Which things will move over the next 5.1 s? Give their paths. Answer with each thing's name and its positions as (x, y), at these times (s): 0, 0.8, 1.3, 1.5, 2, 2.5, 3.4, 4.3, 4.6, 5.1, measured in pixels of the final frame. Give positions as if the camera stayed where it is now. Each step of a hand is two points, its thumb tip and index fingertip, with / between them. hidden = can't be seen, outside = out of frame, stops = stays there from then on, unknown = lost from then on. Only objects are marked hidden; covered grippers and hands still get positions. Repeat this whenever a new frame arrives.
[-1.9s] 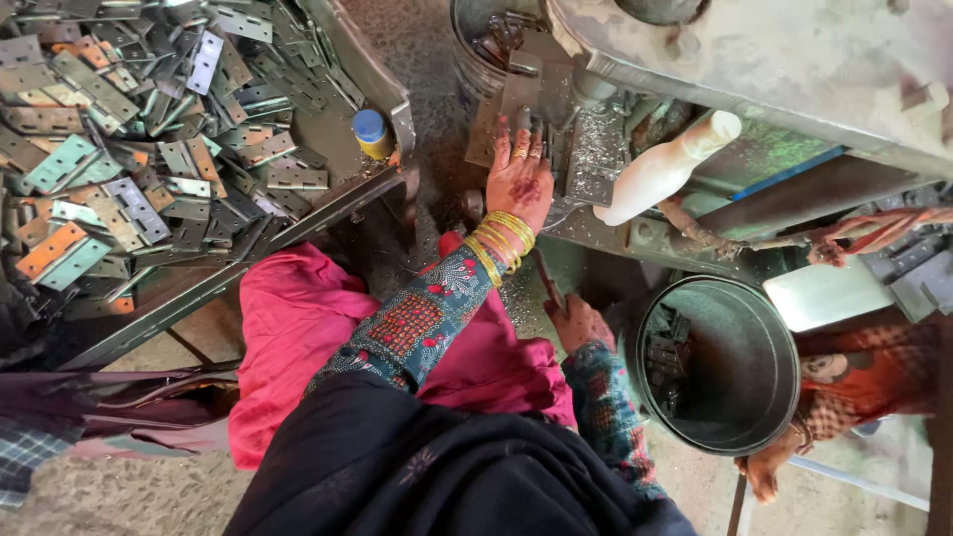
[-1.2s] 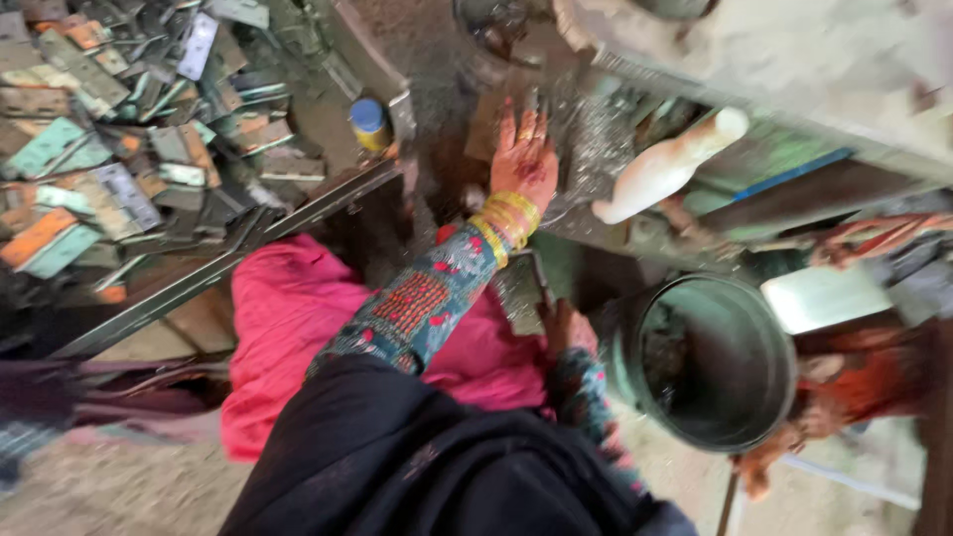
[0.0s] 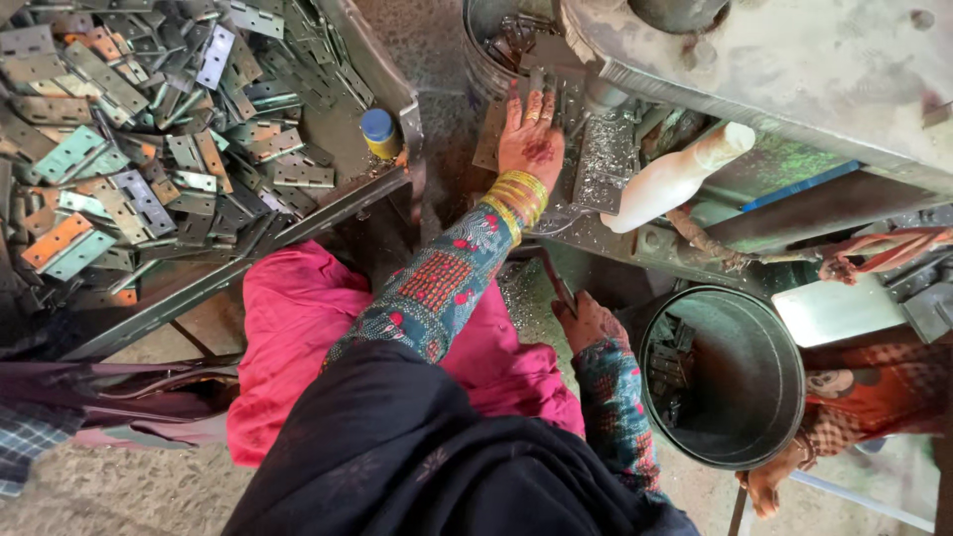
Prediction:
bent metal lever handle: (555, 278) (548, 279) (557, 271) (562, 272) (558, 271) (590, 302) (563, 282) (550, 289) stops
small bunch of steel hinges: hidden hidden hidden hidden (285, 153) (517, 236) (537, 170) (548, 107) (544, 111) (537, 102)
left hand: (555, 127)/(548, 92) (559, 117)/(550, 94) (508, 196)/(510, 158) (402, 219)/(401, 196) (312, 151)/(311, 159) (511, 250)/(513, 224) (546, 209)/(543, 192) (556, 150)/(556, 129) (556, 152)/(549, 132) (550, 149)/(547, 128)
right hand: (556, 303)/(576, 305) (547, 309)/(566, 316) (586, 297)/(607, 286) (588, 287)/(606, 287) (572, 302)/(593, 278) (520, 271)/(540, 221) (559, 307)/(573, 284) (551, 313)/(569, 320) (555, 317)/(574, 322) (563, 304)/(589, 290)

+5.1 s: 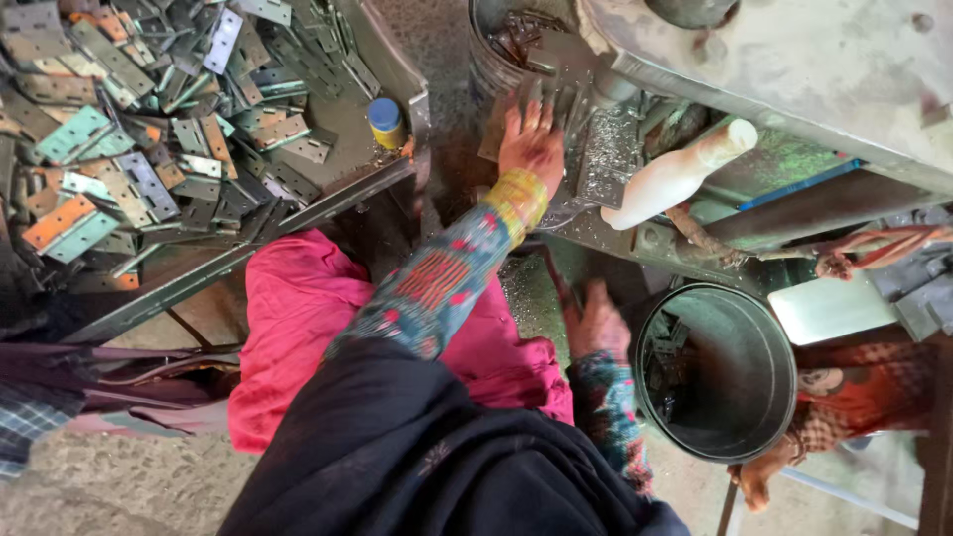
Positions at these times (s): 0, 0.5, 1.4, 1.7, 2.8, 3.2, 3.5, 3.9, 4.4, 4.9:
small bunch of steel hinges: (542, 98) (574, 126) (550, 123) (548, 127) (546, 99) (558, 79) hidden hidden hidden hidden
left hand: (555, 144)/(551, 124) (583, 170)/(586, 158) (559, 157)/(558, 134) (555, 164)/(553, 149) (564, 126)/(561, 103) (568, 124)/(562, 95) (547, 164)/(546, 132) (318, 145)/(316, 130) (343, 147)/(342, 137) (337, 158)/(336, 157)
right hand: (565, 297)/(591, 284) (594, 262)/(605, 258) (549, 303)/(563, 310) (553, 307)/(567, 312) (550, 297)/(567, 306) (554, 298)/(568, 302) (555, 322)/(572, 323) (601, 283)/(606, 278) (605, 283)/(608, 280) (596, 290)/(602, 288)

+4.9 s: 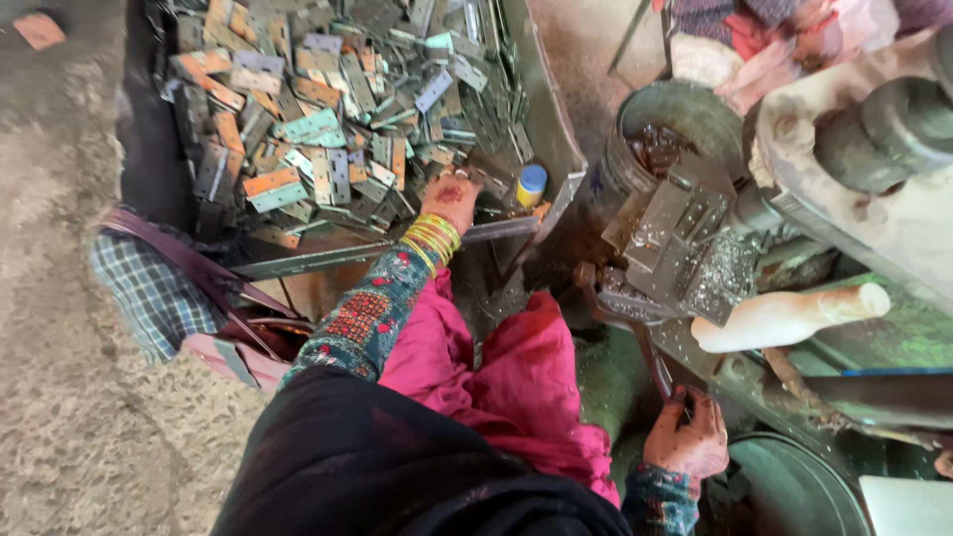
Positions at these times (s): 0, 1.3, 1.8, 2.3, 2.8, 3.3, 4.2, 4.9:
bent metal lever handle: (652, 362) (763, 374) (763, 374) (763, 374) (763, 374) (763, 374) (763, 374) (707, 368)
stack of dark steel hinges: (454, 173) (553, 382) (600, 428) (620, 416) (613, 416) (601, 415) (613, 396) (682, 256)
left hand: (474, 191)/(473, 190) (539, 383)/(557, 367) (569, 420)/(585, 416) (601, 418)/(609, 410) (585, 405)/(591, 403) (580, 411)/(595, 402) (597, 390)/(616, 378) (675, 291)/(679, 272)
right hand: (681, 389)/(686, 390) (684, 447)/(726, 437) (632, 453)/(659, 441) (627, 445)/(649, 425) (628, 445)/(645, 435) (617, 446)/(622, 429) (765, 431)/(773, 422) (724, 398)/(723, 383)

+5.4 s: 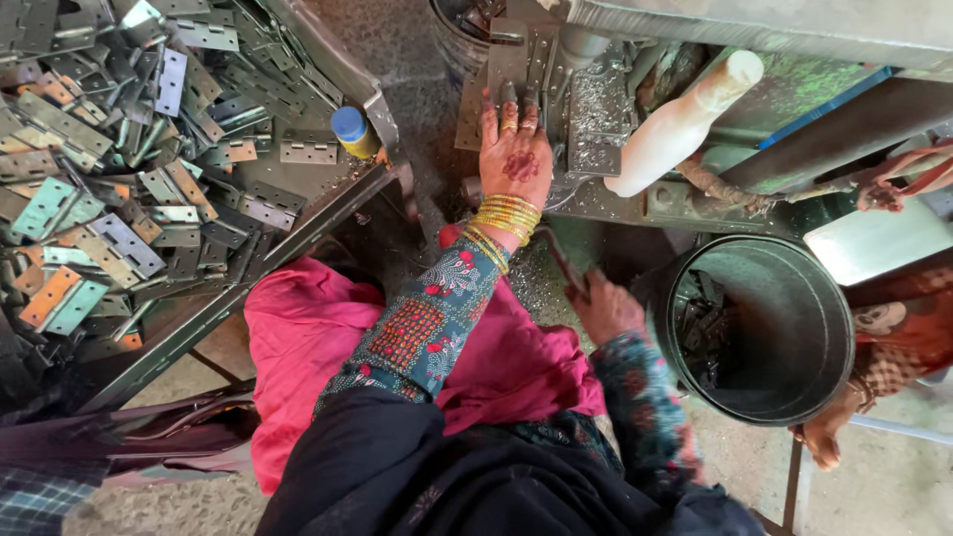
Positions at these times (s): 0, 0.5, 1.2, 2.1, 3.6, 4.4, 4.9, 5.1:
bent metal lever handle: (563, 264) (556, 259) (551, 270) (553, 239) (550, 272) (554, 271) (539, 254) (541, 253)
stack of dark steel hinges: (520, 101) (524, 76) (511, 51) (509, 136) (510, 84) hidden hidden hidden
left hand: (538, 142)/(533, 128) (537, 116)/(531, 97) (531, 100)/(525, 92) (506, 176)/(503, 139) (530, 124)/(526, 104) (498, 174)/(492, 150) (318, 157)/(300, 133) (324, 172)/(300, 147)
right hand: (570, 292)/(587, 290) (561, 293)/(579, 297) (551, 296)/(569, 300) (565, 257)/(579, 235) (552, 293)/(570, 295) (571, 290)/(592, 285) (570, 246)/(583, 238) (569, 245)/(584, 238)

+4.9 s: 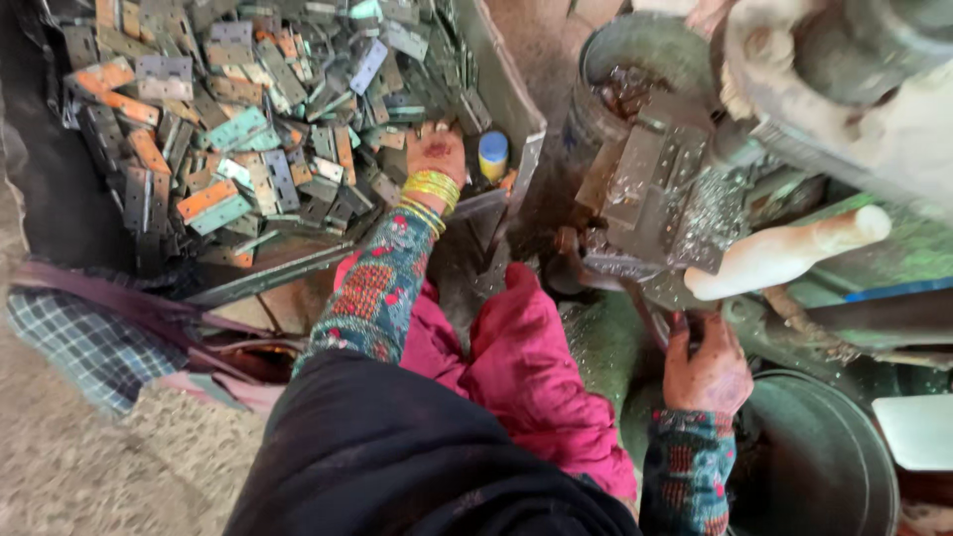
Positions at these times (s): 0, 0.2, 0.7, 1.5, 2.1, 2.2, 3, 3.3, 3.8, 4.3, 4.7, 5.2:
bent metal lever handle: (645, 313) (646, 312) (652, 310) (664, 319) (633, 336) (629, 336) (623, 334) (630, 327) (627, 333) (669, 319) (675, 323) (663, 319)
bunch of grey steel hinges: (436, 131) (436, 137) (417, 154) (644, 208) (661, 179) (656, 180) (656, 170) (661, 150) (663, 140) (646, 191) (676, 185) (658, 178)
left hand: (463, 160)/(457, 136) (460, 174)/(448, 147) (443, 172)/(418, 161) (653, 254)/(653, 240) (664, 215)/(662, 209) (660, 217)/(657, 213) (661, 206)/(658, 194) (668, 189)/(661, 182) (671, 180)/(667, 165) (649, 249)/(660, 214) (684, 222)/(683, 212) (656, 228)/(649, 222)
right hand: (681, 315)/(694, 313) (680, 314)/(694, 313) (679, 320)/(694, 317) (684, 331)/(701, 321) (622, 362)/(636, 369) (622, 360)/(636, 370) (616, 363)/(630, 370) (625, 358)/(639, 366) (622, 356)/(635, 363) (696, 325)/(715, 316) (696, 318)/(708, 315) (683, 324)/(698, 317)

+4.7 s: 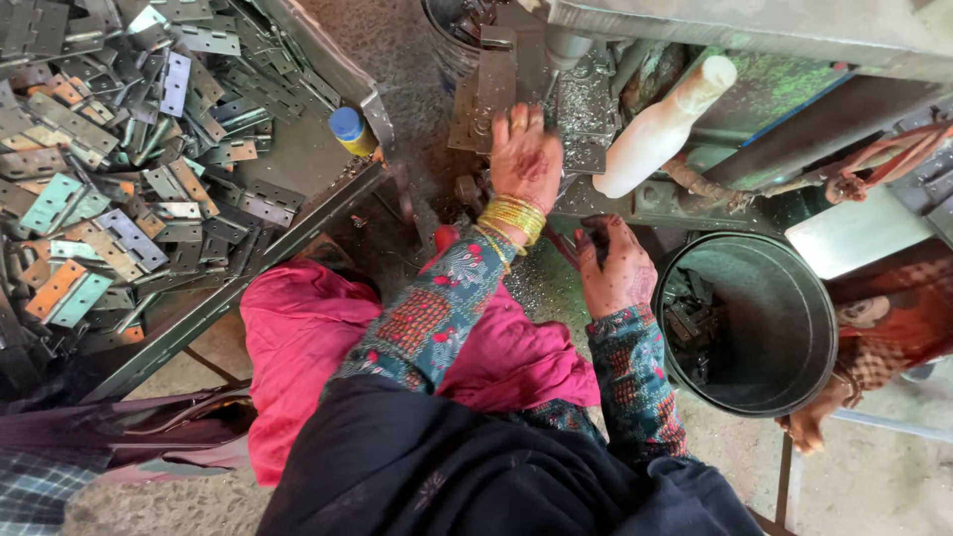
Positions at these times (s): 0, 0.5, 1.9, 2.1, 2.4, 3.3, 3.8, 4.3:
bent metal lever handle: (563, 246) (555, 245) (560, 260) (556, 264) (547, 272) (559, 249) (549, 260) (556, 265)
bunch of grey steel hinges: (527, 110) (512, 108) (525, 76) (522, 90) (510, 89) (520, 83) (517, 69) hidden
left hand: (548, 143)/(545, 134) (528, 158)/(522, 154) (520, 130)/(511, 96) (514, 134)/(514, 92) (529, 137)/(519, 115) (531, 143)/(529, 125) (526, 131)/(521, 103) (510, 169)/(514, 139)
right hand: (578, 234)/(589, 227) (573, 244)/(586, 230) (554, 291)/(574, 296) (555, 289)/(575, 289) (550, 290)/(570, 293) (556, 273)/(583, 275) (550, 290)/(568, 296) (566, 288)/(588, 260)

